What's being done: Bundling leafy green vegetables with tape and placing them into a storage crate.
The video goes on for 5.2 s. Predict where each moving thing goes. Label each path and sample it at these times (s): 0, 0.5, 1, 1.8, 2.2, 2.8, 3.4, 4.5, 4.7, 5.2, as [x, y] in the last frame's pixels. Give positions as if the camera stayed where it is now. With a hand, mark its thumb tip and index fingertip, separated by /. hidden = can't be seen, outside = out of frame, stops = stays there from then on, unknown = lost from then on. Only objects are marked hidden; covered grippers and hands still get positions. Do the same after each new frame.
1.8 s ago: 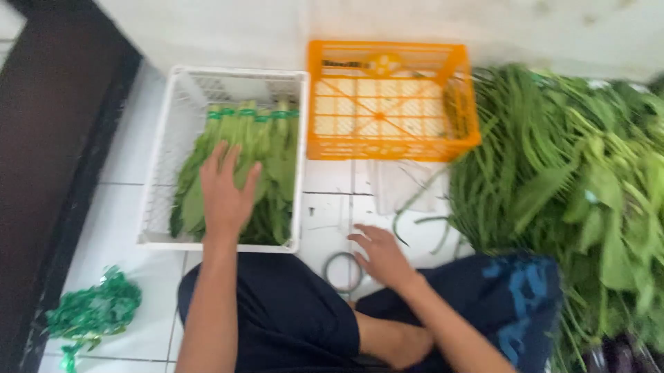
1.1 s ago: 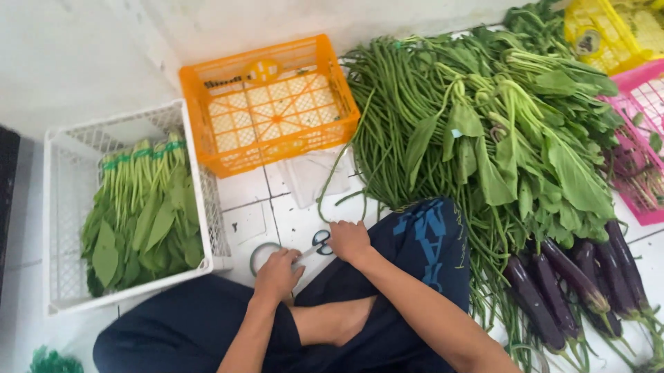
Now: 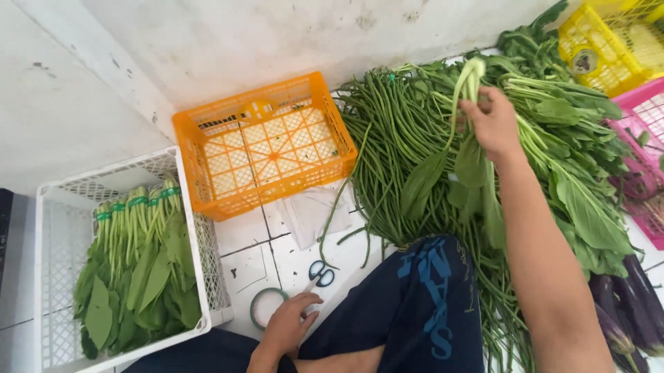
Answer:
small bunch of leafy greens: [469, 145] [374, 247] [301, 294] [301, 294] [301, 287] [301, 289] [303, 290] [301, 292] [301, 286] [303, 286]
large-leafed green stalk: [560, 181] [560, 181] [560, 181] [554, 164] [656, 176] [483, 185] [469, 182] stops
leafy green stalk with purplish root: [519, 200] [519, 200] [519, 200] [519, 200] [519, 200] [529, 195] [537, 190] [569, 167] [516, 190] [501, 190]
left hand: [315, 316]/[321, 305] [293, 285]/[304, 274] [293, 258]/[300, 240] [292, 254]/[297, 234] [291, 253]/[294, 233] [291, 250]/[295, 232] [295, 253]/[297, 234] [287, 253]/[290, 234] stops
right hand: [465, 106]/[471, 93] [375, 222]/[379, 195] [431, 194]/[432, 179] [565, 128]/[580, 122] outside [450, 136]/[474, 143] [521, 178]/[524, 168] [547, 129]/[575, 104] [500, 155]/[499, 142] [480, 162]/[487, 150]

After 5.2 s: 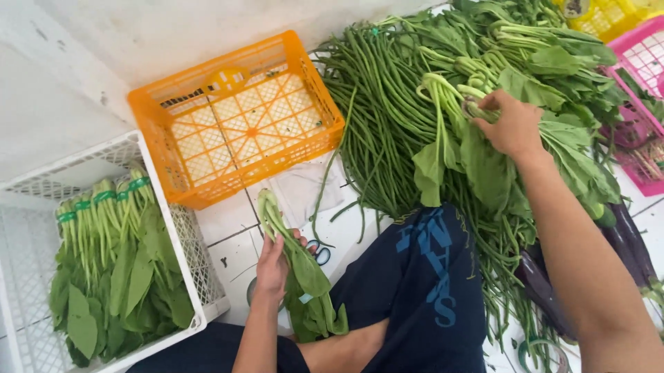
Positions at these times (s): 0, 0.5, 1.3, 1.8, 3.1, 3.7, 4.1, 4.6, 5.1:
small bunch of leafy greens: [301, 265] [300, 274] [260, 298] [244, 307] [235, 323] [304, 226] [319, 228] stops
leafy green stalk with purplish root: [503, 150] [533, 145] [372, 230] [272, 278] hidden hidden hidden hidden hidden
left hand: [281, 237]/[283, 217] [274, 239]/[273, 217] [237, 248]/[241, 227] [248, 252]/[237, 234] [207, 276]/[233, 231] [261, 246]/[257, 225] [264, 245]/[263, 232] [262, 243]/[262, 238] [255, 246]/[257, 233]
right hand: [479, 122]/[486, 108] [514, 109]/[518, 90] [344, 205]/[351, 178] [241, 255]/[238, 231] [231, 277]/[229, 234] [298, 231]/[274, 215] [286, 243]/[279, 224] [281, 244]/[272, 231] [279, 245]/[268, 232]

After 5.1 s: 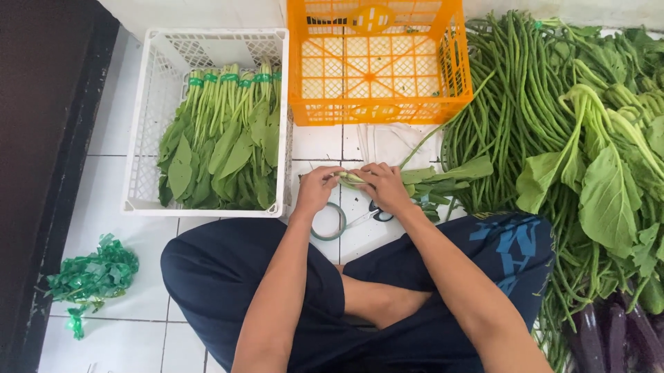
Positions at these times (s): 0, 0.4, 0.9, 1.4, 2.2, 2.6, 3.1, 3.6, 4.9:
green tape roll: [328, 221] [328, 221] [328, 221] [334, 207] [352, 203] [355, 203] [355, 204] [352, 209] [358, 215]
small bunch of leafy greens: [413, 181] [414, 182] [414, 192] [416, 204] stops
left hand: [336, 178]/[342, 168] [334, 178]/[339, 167] [336, 189]/[331, 176] [339, 223]/[339, 216] [363, 220]/[363, 209] [364, 222]/[365, 210] [364, 223]/[363, 211] [362, 225]/[361, 213] [364, 234]/[364, 222]
right hand: [357, 187]/[351, 171] [355, 185]/[349, 170] [382, 199]/[384, 179] [371, 223]/[366, 207] [364, 217]/[371, 198] [365, 217]/[373, 198] [365, 219]/[372, 197] [364, 221]/[367, 195] [378, 221]/[370, 200]

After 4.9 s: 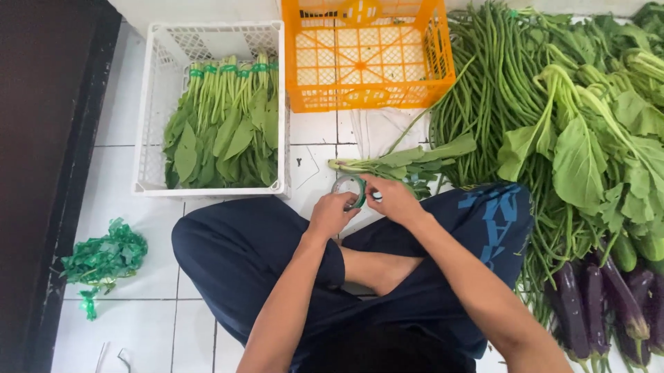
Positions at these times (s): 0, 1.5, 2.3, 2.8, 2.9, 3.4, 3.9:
green tape roll: [350, 192] [354, 191] [360, 200] [360, 203] [359, 205] [354, 206] [352, 208]
left hand: [356, 211]/[356, 200] [359, 199]/[357, 180] [368, 218]/[363, 180] [366, 217]/[363, 183] [365, 218]/[364, 185] [360, 216]/[360, 191] [360, 212]/[361, 195]
right hand: [369, 197]/[361, 177] [366, 181]/[371, 184] [375, 172]/[376, 169] [379, 178]/[382, 156] [378, 179]/[385, 156] [381, 171]/[395, 154] [388, 166]/[402, 152]

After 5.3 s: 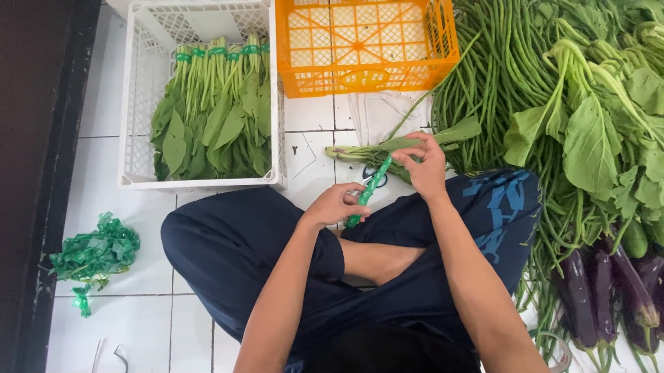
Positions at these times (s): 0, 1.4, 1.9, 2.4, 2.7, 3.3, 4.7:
green tape roll: [355, 209] [337, 188] [339, 184] [347, 192] [349, 194] [339, 189] [331, 204]
scissors: [375, 178] [381, 193] [414, 173] [402, 174] [399, 175] [413, 171] [359, 201]
strip of green tape: hidden hidden hidden hidden hidden [338, 154] [385, 158]
left hand: [367, 211]/[368, 197] [354, 184]/[345, 155] [352, 181]/[342, 153] [361, 192]/[355, 162] [365, 195]/[361, 166] [357, 189]/[343, 155] [351, 217]/[352, 174]
right hand: [393, 156]/[405, 139] [390, 194]/[389, 183] [431, 185]/[428, 167] [419, 182]/[417, 171] [413, 178]/[414, 172] [423, 185]/[430, 170] [411, 147]/[420, 135]

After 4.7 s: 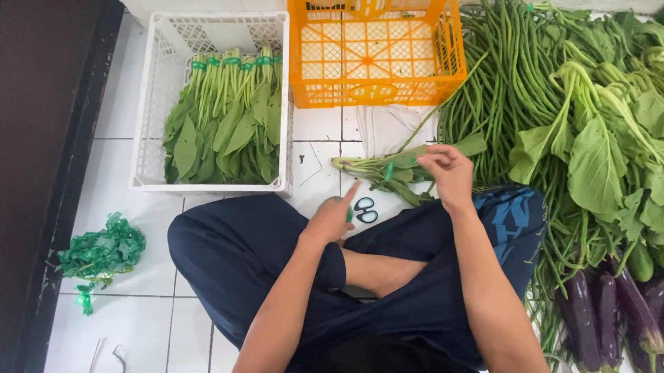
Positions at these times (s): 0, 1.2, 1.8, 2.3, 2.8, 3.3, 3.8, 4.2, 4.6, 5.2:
green tape roll: [340, 212] [308, 223] stops
small bunch of leafy greens: [405, 167] [399, 164] [356, 181] [349, 186] [349, 187] [349, 190] [350, 190] [351, 189] [353, 193] [356, 195]
strip of green tape: [391, 170] [371, 124] [391, 126] [328, 167] [332, 158] [336, 154] [320, 167] [335, 152] [341, 152] [350, 151]
left hand: [355, 227]/[357, 185] [373, 183]/[346, 141] [339, 156]/[348, 155] [340, 158]/[349, 161] [344, 159]/[344, 161] [345, 158]/[341, 158] [345, 161]/[345, 153] [347, 158]/[345, 156] [351, 159]/[343, 154] [353, 161]/[320, 138]
right hand: [417, 161]/[426, 149] [363, 169]/[373, 160] [373, 184]/[387, 148] [358, 218]/[368, 189] [361, 197]/[369, 178] [364, 195]/[375, 177] [347, 212]/[357, 193] [366, 192]/[374, 177] [368, 191]/[376, 175] [371, 189]/[381, 175]

